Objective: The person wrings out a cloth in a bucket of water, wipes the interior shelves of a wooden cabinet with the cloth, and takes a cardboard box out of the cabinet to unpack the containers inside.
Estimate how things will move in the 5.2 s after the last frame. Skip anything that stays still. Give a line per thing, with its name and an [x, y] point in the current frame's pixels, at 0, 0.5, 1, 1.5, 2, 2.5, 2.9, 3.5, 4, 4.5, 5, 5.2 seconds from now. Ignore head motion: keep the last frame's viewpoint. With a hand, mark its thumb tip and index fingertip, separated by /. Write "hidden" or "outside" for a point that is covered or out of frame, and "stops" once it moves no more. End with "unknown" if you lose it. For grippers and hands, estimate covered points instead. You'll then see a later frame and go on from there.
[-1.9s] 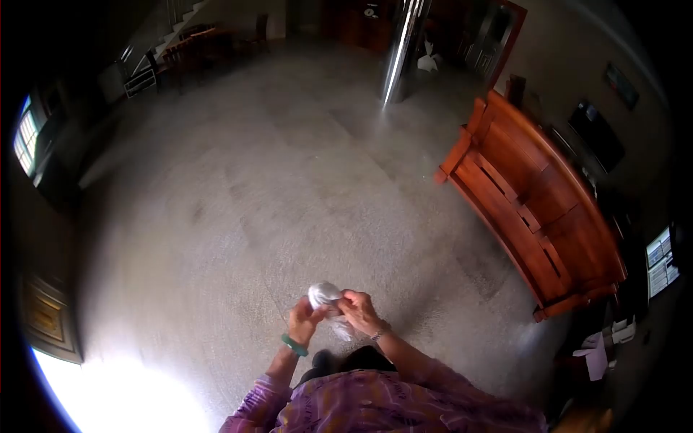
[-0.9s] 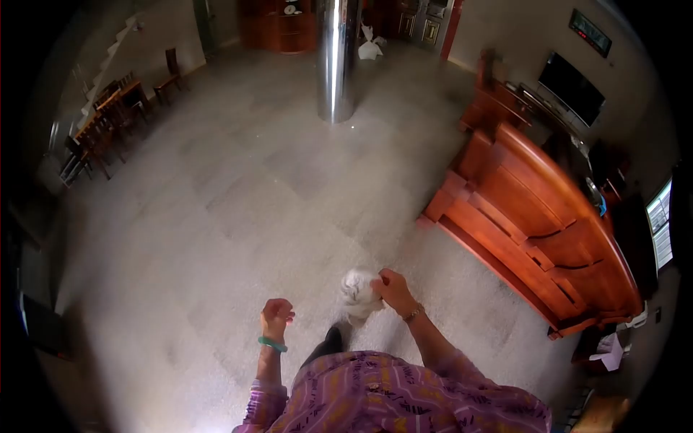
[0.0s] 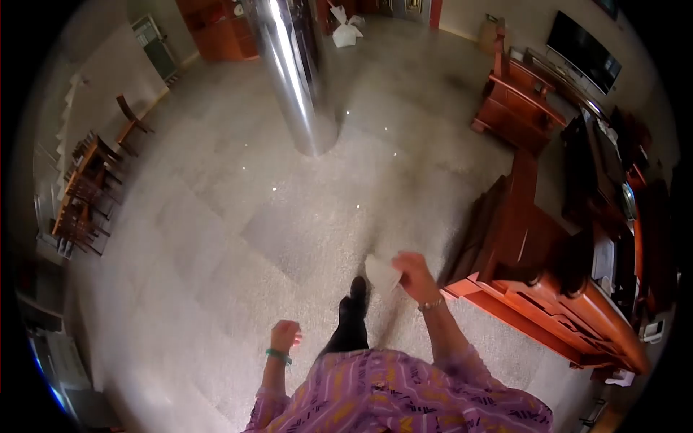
white wiping cloth: [382, 275] [393, 142] [395, 74] [399, 37] [383, 18] [362, 14] [355, 7] [333, 6] outside [310, 2] stops
left hand: [298, 322]/[298, 323] [394, 133]/[399, 140] [385, 72]/[387, 79] [396, 36]/[397, 39] [380, 14]/[381, 16] [355, 15]/[352, 15] [345, 11]/[343, 15] [329, 3]/[330, 6] [317, 3]/[315, 7] [309, 1]/[308, 3] [301, 1]/[303, 4] [303, 3]/[306, 4]
right hand: [389, 264]/[398, 274] [409, 129]/[408, 129] [397, 63]/[394, 62] [404, 34]/[405, 34] [388, 23]/[386, 23] [369, 11]/[368, 12] [359, 6]/[359, 7] [338, 6]/[338, 8] outside outside/[317, 2] outside/[308, 1] [307, 2]/[308, 3]

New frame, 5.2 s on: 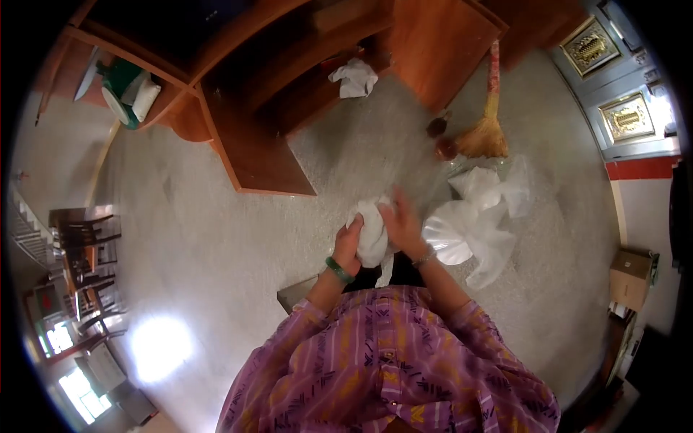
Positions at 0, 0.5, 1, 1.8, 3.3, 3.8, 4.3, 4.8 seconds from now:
white wiping cloth: [372, 232] [410, 153] [374, 99] [353, 24] [258, 41] [227, 62] [256, 92] [228, 78]
left hand: [354, 215]/[371, 213] [358, 120]/[382, 122] [294, 120]/[311, 119] [255, 99]/[264, 101] [246, 89]/[238, 90] stops
right hand: [384, 208]/[391, 194] [413, 138]/[399, 142] [385, 83]/[371, 91] [355, 15]/[352, 17] [246, 49]/[242, 47] [230, 62]/[227, 59] [263, 90]/[256, 92] [234, 80]/[226, 76]

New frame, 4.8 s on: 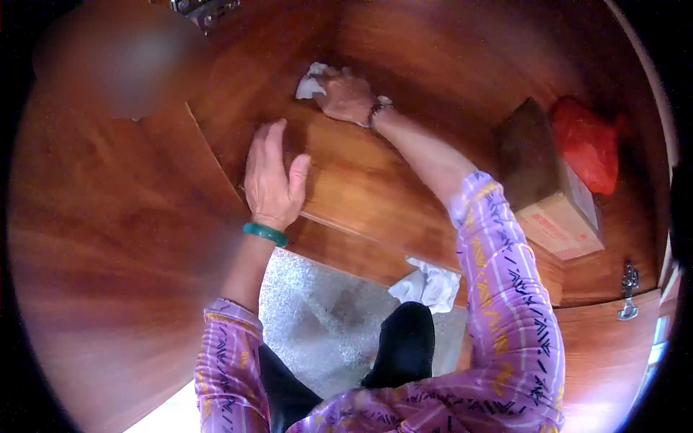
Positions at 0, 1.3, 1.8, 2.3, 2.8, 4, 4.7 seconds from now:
white wiping cloth: [314, 82] [438, 110] [458, 178] [444, 173] [321, 222] [377, 18] [392, 47]
left hand: [302, 152]/[278, 122] [301, 163]/[281, 121] [287, 155]/[273, 119] [304, 158]/[284, 123] [289, 161]/[279, 122] [331, 171]/[293, 130] [329, 173]/[294, 139]
right hand: [316, 96]/[317, 75] [420, 116]/[417, 111] [450, 190]/[452, 178] [464, 145]/[464, 133] [305, 196]/[304, 172] [370, 37]/[374, 22] [382, 60]/[371, 49]

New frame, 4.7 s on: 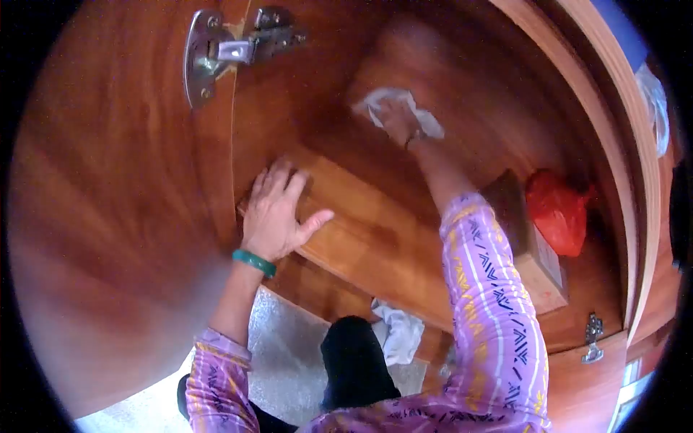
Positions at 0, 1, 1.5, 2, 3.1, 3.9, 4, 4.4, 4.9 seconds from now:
white wiping cloth: [396, 108] [333, 155] [338, 116] [457, 202] [325, 155] [315, 79] [300, 135] [345, 29] [219, 28]
left hand: [328, 212]/[301, 174] [292, 197]/[272, 154] [311, 188]/[285, 158] [305, 188]/[285, 156] [258, 210]/[273, 213] [263, 212]/[272, 217] [262, 213]/[272, 218] [260, 217]/[267, 219] [246, 223]/[256, 225]
right hand: [385, 119]/[377, 106] [330, 154]/[324, 141] [344, 129]/[343, 119] [441, 181]/[440, 170] [313, 170]/[317, 166] [303, 82]/[330, 55] [297, 122]/[311, 104] [335, 26]/[364, 8] [255, 34]/[227, 12]

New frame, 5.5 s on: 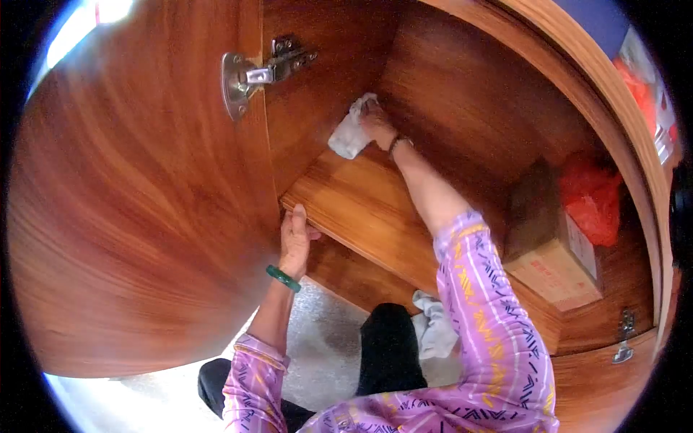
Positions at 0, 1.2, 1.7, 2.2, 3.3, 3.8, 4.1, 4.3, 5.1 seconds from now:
white wiping cloth: [352, 130] [387, 111] [398, 253] [397, 231] [386, 295] [419, 255] [336, 275] [387, 246] [364, 217]
left hand: [297, 209]/[308, 210] [299, 209]/[309, 207] [302, 207]/[309, 204] [310, 210]/[318, 212] [315, 245]/[319, 239] [320, 303]/[322, 284] [303, 297]/[299, 286] [290, 307]/[286, 299] [243, 337]/[238, 337]
right hand: [349, 104]/[360, 92] [385, 103]/[386, 95] [412, 270]/[398, 255] [385, 245]/[383, 230] [385, 310]/[381, 300] [402, 239]/[407, 233] [340, 297]/[332, 289] [374, 254]/[371, 245] [353, 226]/[346, 218]

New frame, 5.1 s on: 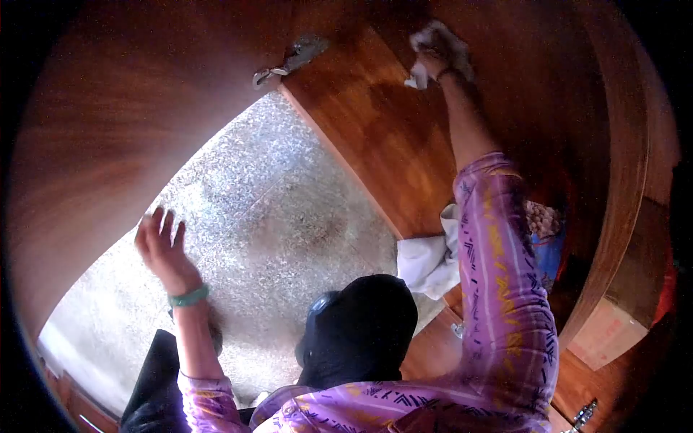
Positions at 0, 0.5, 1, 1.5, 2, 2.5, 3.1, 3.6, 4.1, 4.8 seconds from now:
white wiping cloth: [439, 52] [437, 57] [389, 42] [463, 113] [436, 145] [399, 225] [448, 259] [449, 168] [412, 216] [508, 316]
crumpled pale white rag: [431, 260] [431, 260] [431, 260] [431, 260] [431, 260] [431, 260] [452, 302] [462, 314] stops
left hand: [145, 221]/[145, 212] [74, 260]/[71, 251] [76, 256]/[71, 249] [146, 245]/[142, 239] [266, 209]/[258, 192] [322, 214]/[321, 197] [332, 198]/[331, 185] [340, 220]/[340, 211] [361, 228]/[360, 215] unknown
right hand: [413, 54]/[407, 38] [432, 49]/[429, 38] [372, 59]/[366, 48] [426, 117]/[432, 100] [412, 168]/[418, 145] [400, 231]/[403, 216] [444, 254]/[449, 252] [438, 186]/[441, 182] [402, 229]/[405, 219] [467, 365]/[458, 355]

